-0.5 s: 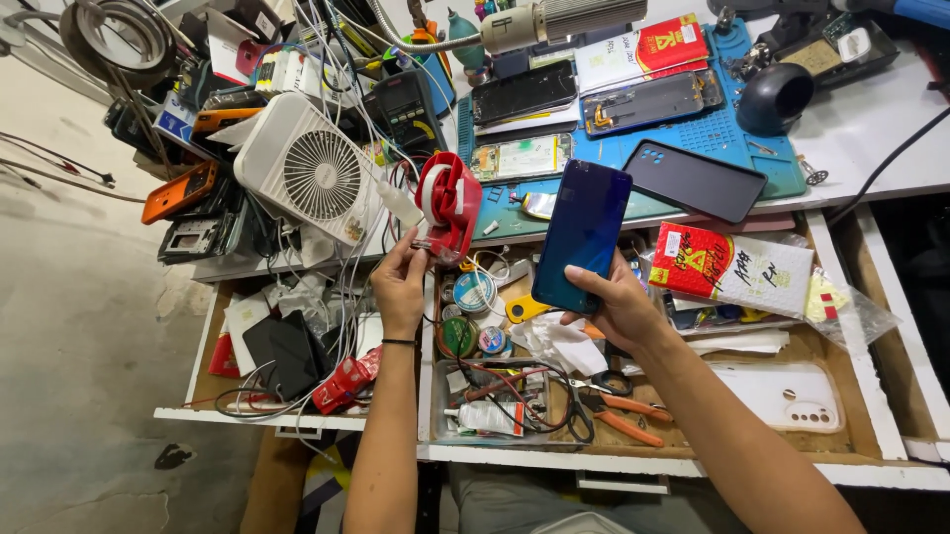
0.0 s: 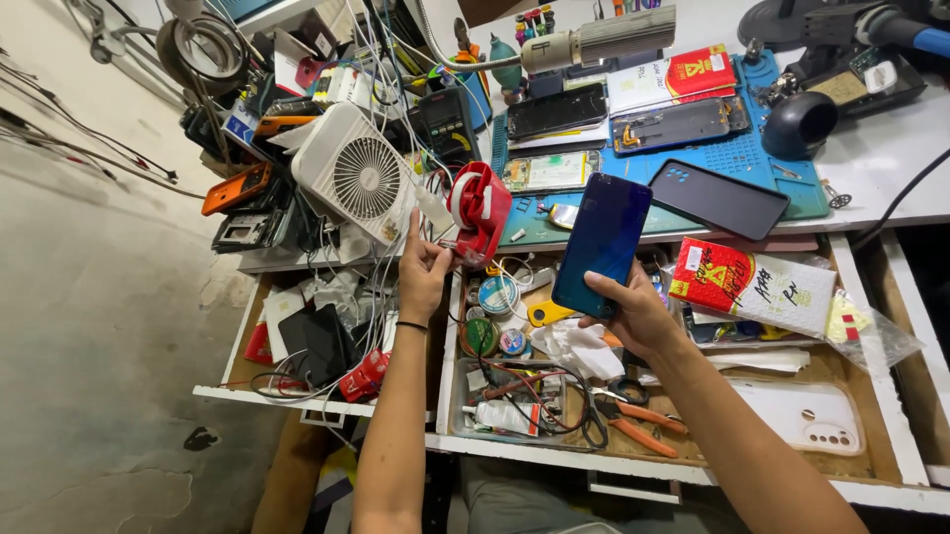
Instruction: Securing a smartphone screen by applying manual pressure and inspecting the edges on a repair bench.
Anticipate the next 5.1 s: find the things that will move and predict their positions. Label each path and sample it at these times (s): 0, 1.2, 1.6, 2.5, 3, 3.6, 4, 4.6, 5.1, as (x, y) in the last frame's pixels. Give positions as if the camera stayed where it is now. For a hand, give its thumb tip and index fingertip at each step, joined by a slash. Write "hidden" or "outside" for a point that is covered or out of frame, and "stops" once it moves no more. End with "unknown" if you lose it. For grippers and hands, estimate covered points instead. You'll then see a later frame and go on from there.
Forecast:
blue smartphone: (601, 246) (601, 247) (603, 249) (615, 245) (638, 244) (616, 253) (548, 350) (550, 325) (576, 295)
left hand: (444, 251)/(414, 213) (558, 300)/(489, 251) (559, 306)/(487, 258) (572, 332)/(510, 286) (565, 332)/(494, 297) (520, 317)/(458, 282) (517, 337)/(452, 299) (529, 317)/(445, 289) (549, 291)/(481, 245)
right hand: (595, 277)/(600, 239) (632, 251)/(593, 239) (593, 284)/(588, 251) (597, 285)/(586, 257) (639, 285)/(619, 250) (575, 287)/(574, 269) (538, 330)/(522, 318) (565, 305)/(546, 253) (574, 273)/(560, 265)

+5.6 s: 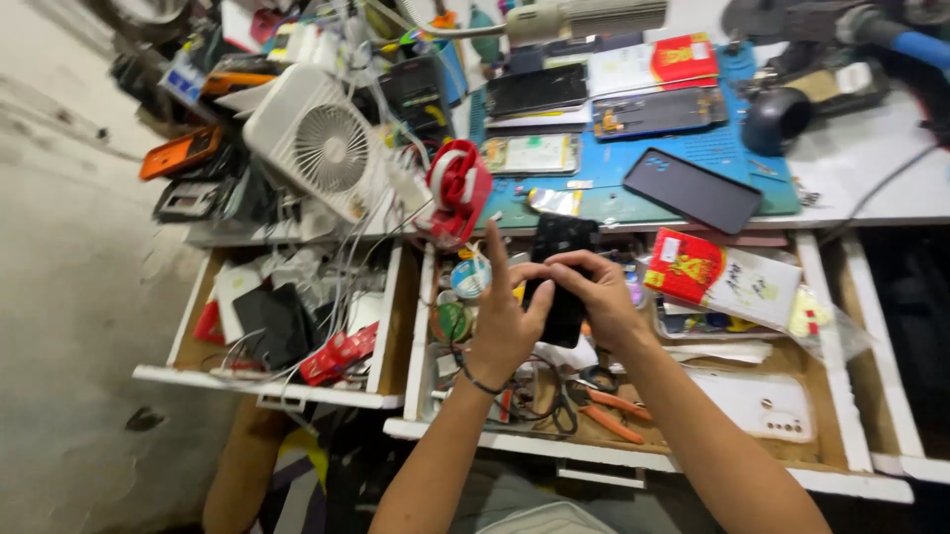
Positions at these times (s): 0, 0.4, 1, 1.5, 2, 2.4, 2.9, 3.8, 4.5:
blue smartphone: (560, 279) (567, 283) (642, 242) (666, 241) (657, 246) (655, 248) (655, 251) (642, 264) (659, 236)
left hand: (548, 286)/(486, 224) (551, 282)/(498, 223) (572, 190)/(577, 177) (585, 192)/(585, 186) (588, 192)/(587, 192) (588, 193)/(586, 193) (588, 190)/(589, 193) (592, 212)/(587, 205) (548, 228)/(544, 221)
right hand: (548, 270)/(545, 259) (560, 271)/(561, 267) (648, 223)/(648, 218) (671, 221)/(671, 214) (660, 222)/(657, 218) (660, 224)/(656, 220) (660, 228)/(656, 226) (636, 241)/(634, 240) (655, 217)/(656, 213)

